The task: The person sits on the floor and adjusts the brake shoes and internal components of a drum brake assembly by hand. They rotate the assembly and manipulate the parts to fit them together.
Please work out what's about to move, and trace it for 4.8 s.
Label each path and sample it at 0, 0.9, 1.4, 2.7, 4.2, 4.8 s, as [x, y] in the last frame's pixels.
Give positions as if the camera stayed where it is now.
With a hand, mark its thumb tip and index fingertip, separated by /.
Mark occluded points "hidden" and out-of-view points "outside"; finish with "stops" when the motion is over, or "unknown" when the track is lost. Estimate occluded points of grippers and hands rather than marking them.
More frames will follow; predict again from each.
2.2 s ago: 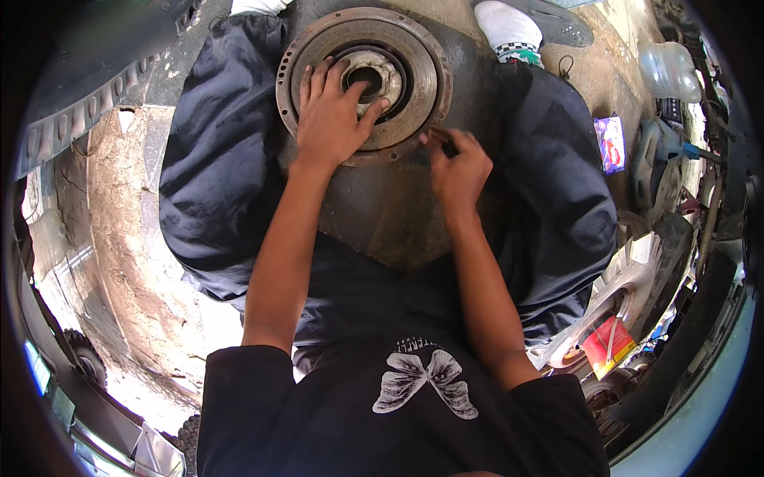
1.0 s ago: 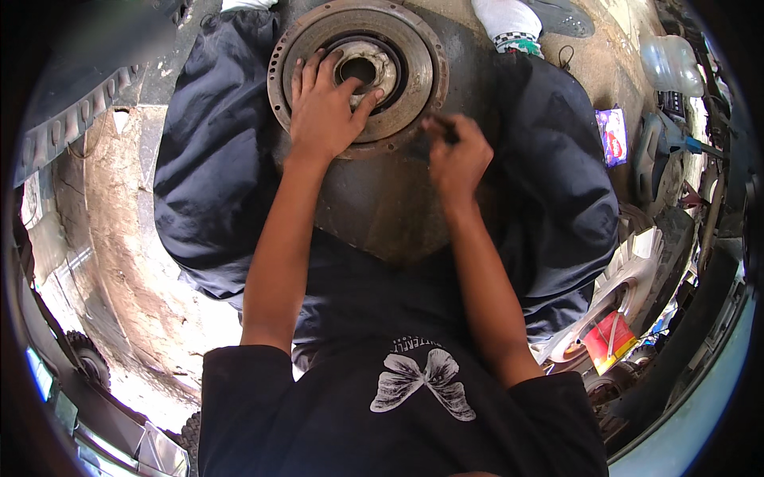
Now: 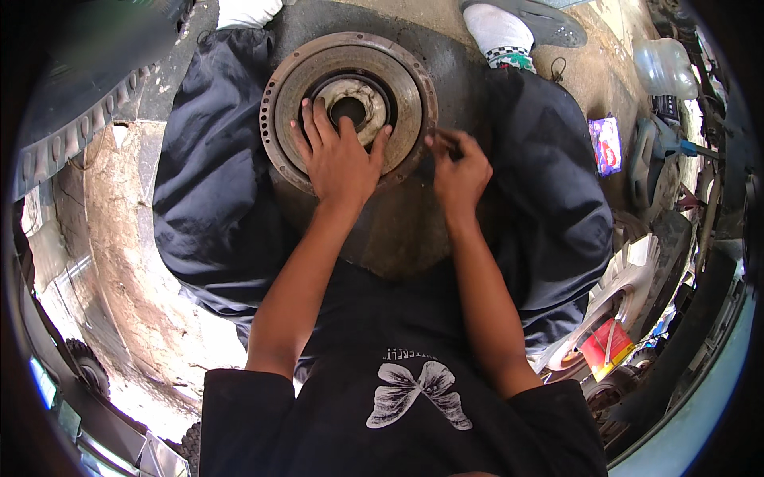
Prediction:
small folded brown sandpaper piece: [445, 141] [445, 131] [444, 149] [447, 144] [473, 156] [474, 158]
left hand: [387, 129]/[342, 125] [384, 130]/[343, 126] [385, 129]/[344, 125] [385, 128]/[344, 125] [380, 127]/[345, 118] [345, 125]/[336, 109]
right hand: [431, 138]/[441, 133] [430, 127]/[444, 125] [426, 144]/[439, 143] [431, 139]/[444, 139] [464, 150]/[455, 142] [453, 147]/[449, 146]

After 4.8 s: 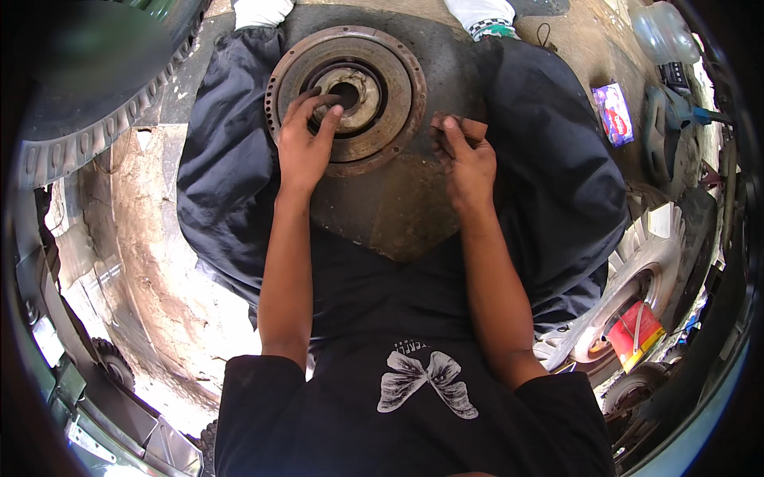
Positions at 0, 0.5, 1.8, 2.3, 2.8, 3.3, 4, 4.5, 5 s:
small folded brown sandpaper piece: [469, 129] [394, 136] [391, 135] [405, 132] [431, 125] [429, 119] [428, 109] [427, 113] [425, 135]
left hand: [341, 109]/[333, 97] [379, 141]/[381, 127] [380, 147]/[378, 132] [381, 137]/[376, 128] [359, 121]/[354, 117] [359, 120]/[355, 117] [358, 123]/[352, 115] [352, 105]/[341, 99] [351, 110]/[341, 106]
right hand: [445, 120]/[444, 121] [401, 132]/[395, 129] [389, 139]/[384, 129] [406, 129]/[408, 120] [421, 126]/[425, 114] [422, 115]/[427, 105] [421, 120]/[423, 111] [418, 107]/[420, 99] [415, 127]/[420, 120]

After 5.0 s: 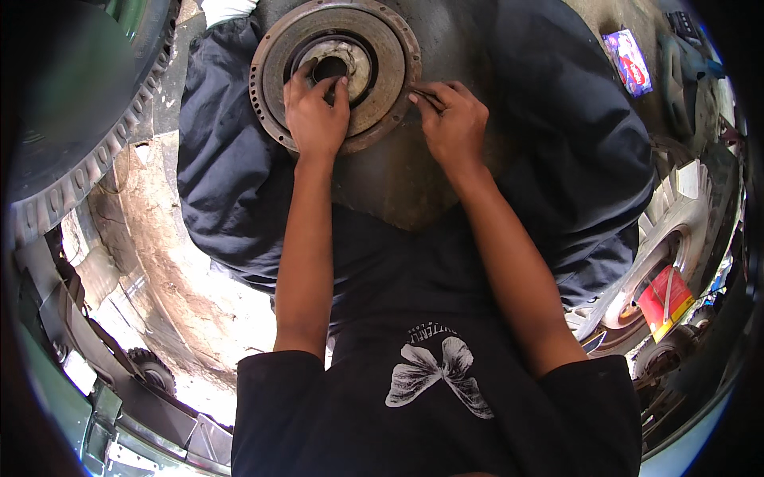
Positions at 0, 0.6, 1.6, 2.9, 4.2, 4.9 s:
small folded brown sandpaper piece: [426, 97] [430, 96] [424, 94] [421, 103] [400, 84] [364, 92]
left hand: [342, 81]/[332, 79] [344, 79]/[336, 74] [344, 77]/[337, 70] [341, 81]/[337, 73] [350, 82]/[355, 75] [344, 86]/[356, 79]
right hand: [414, 90]/[419, 81] [417, 93]/[422, 84] [409, 97]/[416, 90] [410, 102]/[414, 94] [404, 79]/[397, 72] [379, 94]/[368, 80]

